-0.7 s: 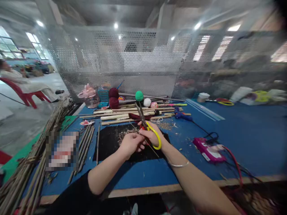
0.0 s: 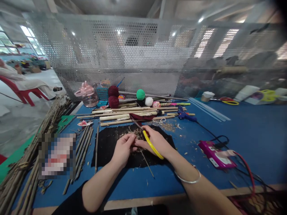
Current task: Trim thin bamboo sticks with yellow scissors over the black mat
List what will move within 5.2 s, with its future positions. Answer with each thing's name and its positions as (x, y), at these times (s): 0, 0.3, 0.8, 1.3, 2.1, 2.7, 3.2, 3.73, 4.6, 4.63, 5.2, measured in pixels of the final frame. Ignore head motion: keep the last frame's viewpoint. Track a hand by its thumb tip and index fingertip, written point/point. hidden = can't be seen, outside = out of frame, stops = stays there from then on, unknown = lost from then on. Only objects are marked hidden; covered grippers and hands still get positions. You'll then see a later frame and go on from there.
yellow and red handled scissors: (146, 136) (144, 140) (144, 142) (143, 143) stops
thin bamboo stick: (142, 152) (141, 154) (142, 156) (143, 158) (140, 158) (140, 157) (140, 158) (140, 157) (139, 156) stops
left hand: (136, 135)/(137, 137) (137, 136)/(138, 138) (137, 137)/(137, 141) (137, 138)/(138, 142) (135, 137)/(135, 139) (137, 139)/(138, 140) (136, 137)/(136, 137) (135, 137)/(136, 136) (138, 141)/(138, 139) stops
right hand: (138, 143)/(140, 130) (137, 149)/(138, 134) (136, 149)/(139, 141) (135, 154)/(136, 136) (134, 152)/(136, 138) (134, 151)/(137, 140) (133, 153)/(136, 137) (134, 152)/(138, 138) (134, 149)/(137, 135) (134, 149)/(137, 134) (134, 147)/(137, 137)

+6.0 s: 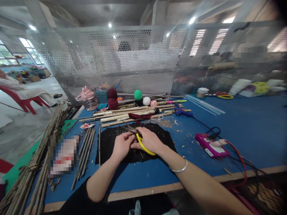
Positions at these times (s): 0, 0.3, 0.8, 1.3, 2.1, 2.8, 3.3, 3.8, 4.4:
yellow and red handled scissors: (139, 139) (140, 138) (143, 141) (140, 155) stops
thin bamboo stick: (140, 151) (141, 151) (140, 153) (135, 155) (136, 155) (138, 161) (136, 155) stops
left hand: (135, 136)/(137, 134) (136, 136)/(138, 133) (138, 140)/(139, 138) (135, 150)/(137, 147) (135, 151)/(137, 148) (138, 152)/(139, 156) (137, 152)/(139, 152) (137, 152)/(139, 154) (136, 151)/(136, 151)
right hand: (133, 147)/(136, 131) (133, 146)/(135, 131) (136, 147)/(138, 137) (132, 164)/(135, 145) (134, 160)/(138, 148) (134, 161)/(138, 146) (135, 160)/(139, 146) (132, 165)/(137, 146) (133, 166)/(138, 147)

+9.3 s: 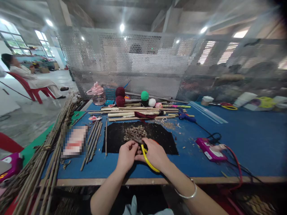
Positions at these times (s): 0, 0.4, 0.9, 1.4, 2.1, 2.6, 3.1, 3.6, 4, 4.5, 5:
thin bamboo stick: (138, 149) (139, 147) (139, 147) (139, 147) (139, 147) (138, 147) (138, 147) (137, 147) (137, 146) (137, 144) (135, 142)
right hand: (137, 157)/(142, 144) (137, 154)/(141, 140) (138, 153)/(142, 142) (136, 155)/(141, 142) (136, 153)/(142, 144) (136, 157)/(141, 142) (135, 155)/(140, 144) (135, 156)/(141, 143) (137, 153)/(141, 140) (142, 149)/(146, 142) (143, 147)/(147, 142)

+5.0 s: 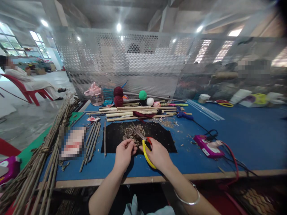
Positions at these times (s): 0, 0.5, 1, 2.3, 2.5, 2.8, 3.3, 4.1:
left hand: (135, 141)/(135, 141) (137, 143)/(138, 146) (137, 143)/(139, 145) (136, 142)/(136, 142) (136, 142)/(137, 143) (136, 142)/(138, 143) (134, 141)/(135, 144) (134, 144)/(137, 148)
right hand: (142, 147)/(146, 141) (137, 150)/(142, 142) (138, 149)/(144, 146) (138, 153)/(146, 147) stops

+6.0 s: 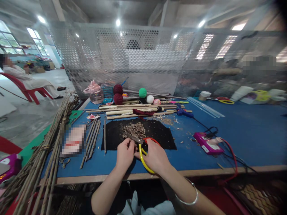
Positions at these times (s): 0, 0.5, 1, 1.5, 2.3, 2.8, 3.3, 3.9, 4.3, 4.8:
yellow and red handled scissors: (142, 149) (142, 149) (143, 150) (143, 150) (143, 151) (147, 143) (146, 125) stops
bunch of short gray bamboo sticks: (91, 139) (91, 139) (91, 139) (91, 139) (91, 139) (91, 139) (92, 136) (98, 135) stops
left hand: (135, 140)/(137, 144) (135, 140)/(137, 144) (135, 140)/(137, 143) (134, 140)/(136, 145) (134, 140)/(136, 144) (133, 138)/(134, 143) (112, 141)/(107, 136) (115, 145)/(104, 137) (112, 151)/(108, 144) (92, 153)/(91, 147)
right hand: (137, 151)/(145, 146) (138, 150)/(147, 147) (139, 154)/(146, 148) (140, 151)/(147, 150) (140, 152)/(147, 150) (142, 144)/(150, 144) (142, 127)/(145, 125) (141, 128)/(143, 125) (140, 128)/(145, 127) (140, 128)/(145, 127)

